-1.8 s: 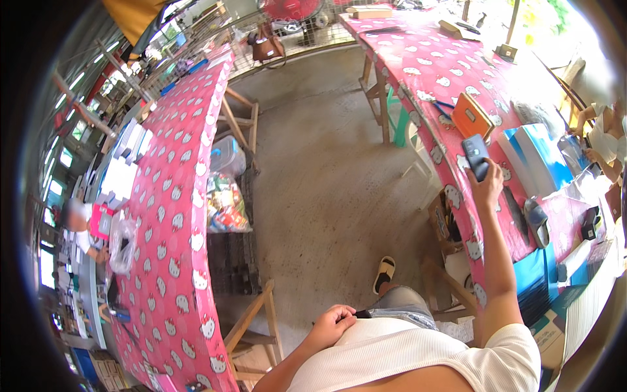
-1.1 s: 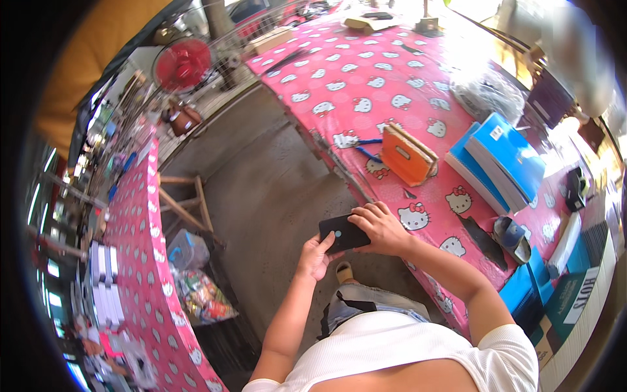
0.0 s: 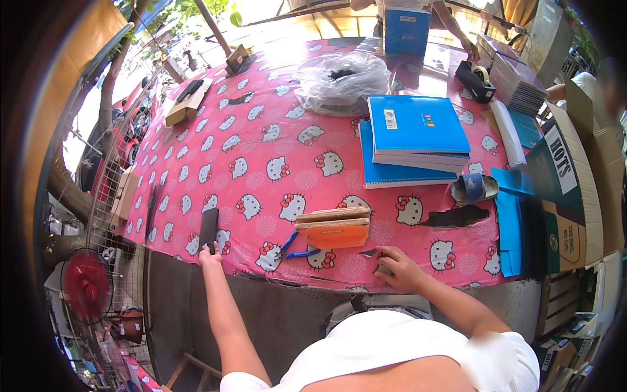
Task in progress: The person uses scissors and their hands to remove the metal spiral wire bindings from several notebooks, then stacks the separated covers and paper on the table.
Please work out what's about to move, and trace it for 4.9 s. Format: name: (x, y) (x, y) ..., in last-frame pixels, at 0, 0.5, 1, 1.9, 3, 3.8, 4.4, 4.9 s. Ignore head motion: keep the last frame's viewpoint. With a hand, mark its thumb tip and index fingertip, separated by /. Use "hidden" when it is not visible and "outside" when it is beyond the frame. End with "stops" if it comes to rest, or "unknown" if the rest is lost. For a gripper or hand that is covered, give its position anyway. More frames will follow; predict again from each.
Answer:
black smartphone: (209, 230) (204, 217) (198, 211) (192, 210) (176, 207) stops
orange wooden notebook holder: (334, 227) (334, 227) (334, 227) (334, 227) (338, 223) (391, 241) stops
light blue notebook: (418, 124) (418, 124) (418, 124) (418, 124) (418, 124) (410, 160) (413, 211) (401, 224)
left hand: (202, 242)/(203, 243) (210, 226)/(195, 235) (204, 221)/(195, 232) (197, 214)/(174, 202) (283, 201)/(267, 173) (393, 188)/(366, 163) (383, 208)/(369, 193) (391, 231)/(347, 202)
right hand: (379, 274)/(381, 261) (379, 274)/(383, 263) (379, 275)/(382, 264) (428, 188)/(430, 182) (363, 235)/(360, 208) (416, 188)/(408, 178) (447, 235)/(452, 224) (431, 255)/(445, 228)

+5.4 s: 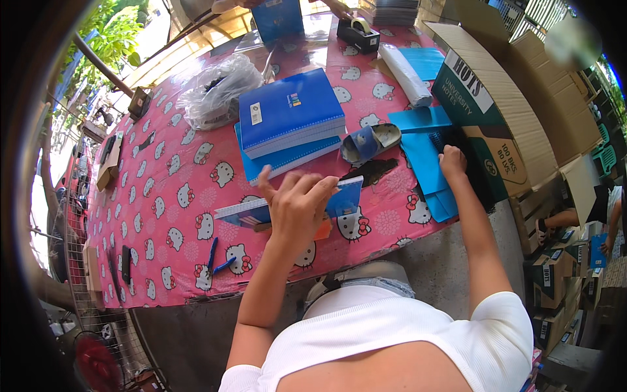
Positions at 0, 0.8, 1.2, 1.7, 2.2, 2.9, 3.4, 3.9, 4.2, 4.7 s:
light blue notebook: (289, 204) (285, 208) (285, 209) (284, 215) (282, 214) (283, 215) (288, 214) (289, 211) (293, 210) (299, 210)
blue slide sandal: (370, 142) (370, 142) (370, 142) (370, 142) (370, 142) (370, 142) (366, 140) (355, 162) (377, 141) (316, 174)
black spiral binding coil: (438, 144) (394, 180) (390, 174) (396, 182) (381, 188) (385, 193) (387, 191) (385, 187) (372, 188) (354, 195)
left hand: (334, 195)/(333, 174) (344, 191)/(336, 186) (346, 193)/(337, 188) (349, 208)/(342, 199) (344, 199)/(334, 192) (338, 203)/(332, 192) (337, 206)/(325, 195) (330, 202)/(316, 184) (316, 209)/(301, 195) (296, 212)/(277, 201)
right hand: (438, 156)/(445, 152) (378, 185)/(376, 171) (379, 185)/(367, 172) (373, 201)/(363, 192) (369, 187)/(366, 178) (361, 193)/(357, 183) (383, 147)/(378, 126) (373, 176)/(353, 147) (363, 177)/(339, 145) (339, 185)/(318, 159)

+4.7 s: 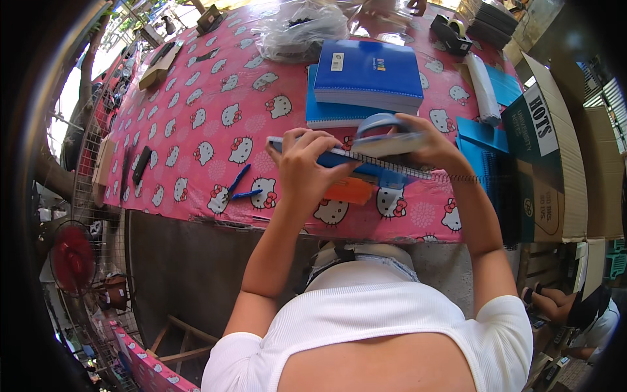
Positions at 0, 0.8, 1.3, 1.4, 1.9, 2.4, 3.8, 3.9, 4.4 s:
light blue notebook: (355, 165) (358, 161) (357, 162) (356, 162) (355, 157) (362, 157) (237, 123) (239, 150) (241, 146)
blue slide sandal: (390, 136) (364, 104) (336, 117) (358, 115) (459, 160) stops
blue-handled cutting pliers: (240, 187) (240, 187) (240, 187) (240, 187) (240, 187) hidden (423, 188) (425, 196) (425, 196)
black spiral binding coil: (416, 172) (375, 151) (359, 159) (357, 153) (354, 139) (362, 140) (201, 126) (206, 156) (213, 155)
left hand: (354, 164)/(340, 146) (311, 148)/(294, 129) (289, 145)/(281, 124) (286, 146)/(282, 127) (293, 133)/(291, 121) (301, 137)/(296, 129) (194, 159)/(197, 163) (208, 176)/(207, 181) (297, 147)/(283, 130)
right hand: (407, 156)/(396, 124) (364, 137)/(347, 107) (350, 137)/(336, 107) (370, 132)/(367, 105) (365, 243)/(374, 233) (271, 214)/(267, 194) (423, 188)/(434, 176) (411, 162)/(421, 145) (364, 95)/(360, 88)

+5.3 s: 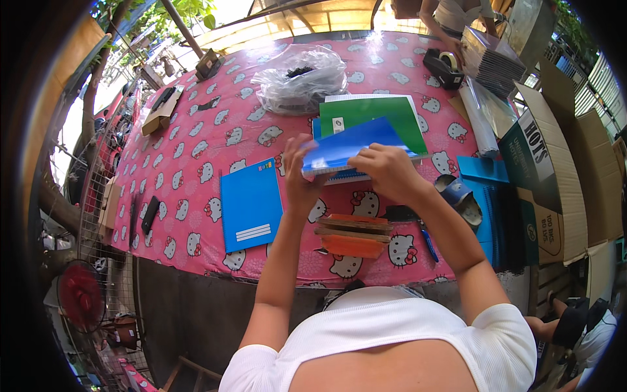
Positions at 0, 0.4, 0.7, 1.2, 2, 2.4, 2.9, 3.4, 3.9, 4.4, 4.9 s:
dark blue notebook: (357, 145) (367, 197) (360, 215) (352, 215) (347, 219) (348, 223) (343, 224) (341, 230) (346, 225) (349, 225) (361, 226)
blue slide sandal: (458, 201) (458, 201) (458, 201) (458, 201) (458, 201) (458, 201) (458, 201) (459, 201) (417, 203) (440, 181) (376, 196)
black spiral binding coil: hidden hidden hidden (489, 196) (447, 229) (445, 229) (453, 237) (445, 240) (444, 234) (434, 230) (422, 228)
left hand: (324, 166)/(311, 150) (312, 192)/(299, 188) (324, 202)/(295, 175) (404, 217)/(403, 206) (401, 227)/(400, 215) (402, 226)/(400, 214) (394, 228)/(396, 207) (389, 234)/(385, 224) (386, 231)/(378, 222) (379, 229)/(363, 187) (346, 218)/(326, 202)
right hand: (368, 163)/(357, 154) (411, 223)/(412, 208) (399, 235)/(397, 228) (487, 200)/(492, 196) (430, 227)/(427, 219) (427, 227)/(423, 221) (417, 226)/(423, 218) (459, 204)/(466, 199) (430, 213)/(421, 185) (420, 208)/(409, 184) (395, 208)/(376, 184)

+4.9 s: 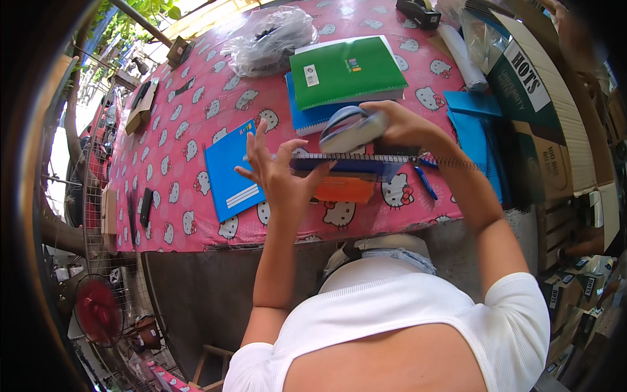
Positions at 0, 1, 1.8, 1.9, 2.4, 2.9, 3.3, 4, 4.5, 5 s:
dark blue notebook: (343, 165) (332, 160) (333, 159) (337, 159) (310, 178) (311, 178) (288, 161) (232, 189) stops
green notebook: (348, 72) (348, 72) (348, 72) (348, 72) (348, 72) (348, 72) (348, 72) (349, 68) (349, 62) (312, 103)
blue slide sandal: (354, 129) (301, 122) (359, 126) (392, 133) (431, 144) stops
blue-handled cutting pliers: (424, 173) (424, 173) (424, 173) (424, 173) (428, 181) (375, 236) (384, 197) (448, 200) stops
black spiral binding coil: (411, 160) (354, 145) (348, 143) (353, 139) (361, 167) (358, 174) (308, 148) (263, 183) stops
left hand: (327, 160)/(302, 146) (263, 154)/(251, 138) (262, 151)/(256, 140) (269, 143)/(262, 135) (352, 219)/(350, 211) (349, 215)/(343, 210) (258, 185)/(244, 189) (244, 128)/(219, 112) (332, 152)/(313, 128) (263, 127)/(249, 121)
right hand: (379, 143)/(355, 120) (342, 126)/(321, 103) (400, 134)/(399, 117) (421, 146)/(424, 128) (422, 192)/(433, 173) (381, 245)/(381, 213) (398, 203)/(393, 189) (341, 95)/(332, 85) (347, 79)/(341, 75) (388, 104)/(398, 71)

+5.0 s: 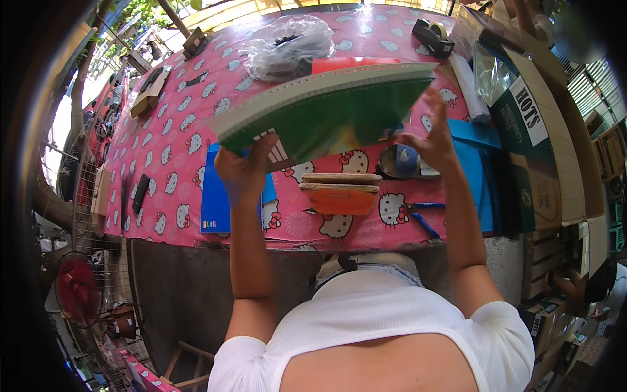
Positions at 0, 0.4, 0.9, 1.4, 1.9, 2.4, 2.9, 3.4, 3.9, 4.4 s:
green notebook: (325, 116) (317, 141) (347, 162) (333, 173) (332, 174) (325, 177) stops
blue slide sandal: (407, 162) (407, 162) (407, 162) (407, 162) (407, 162) (407, 162) (407, 162) (407, 162) (407, 162) (480, 155)
black spiral binding coil: hidden hidden hidden (484, 159) (435, 187) (431, 192) (423, 193) (425, 189) (419, 196) (427, 197)
left hand: (277, 132)/(264, 124) (284, 154)/(274, 143) (293, 164)/(268, 138) (386, 185)/(387, 167) (392, 182)/(387, 172) (392, 193)/(386, 182) (391, 191)/(384, 180) (382, 189)/(380, 176) (378, 195)/(377, 178) (375, 193)/(366, 181)
right hand: (395, 126)/(409, 96) (366, 155)/(363, 135) (393, 188)/(390, 177) (474, 167)/(479, 166) (422, 191)/(422, 172) (420, 191)/(419, 181) (413, 200)/(411, 190) (411, 192)/(411, 175) (414, 174)/(416, 147) (422, 165)/(417, 143)

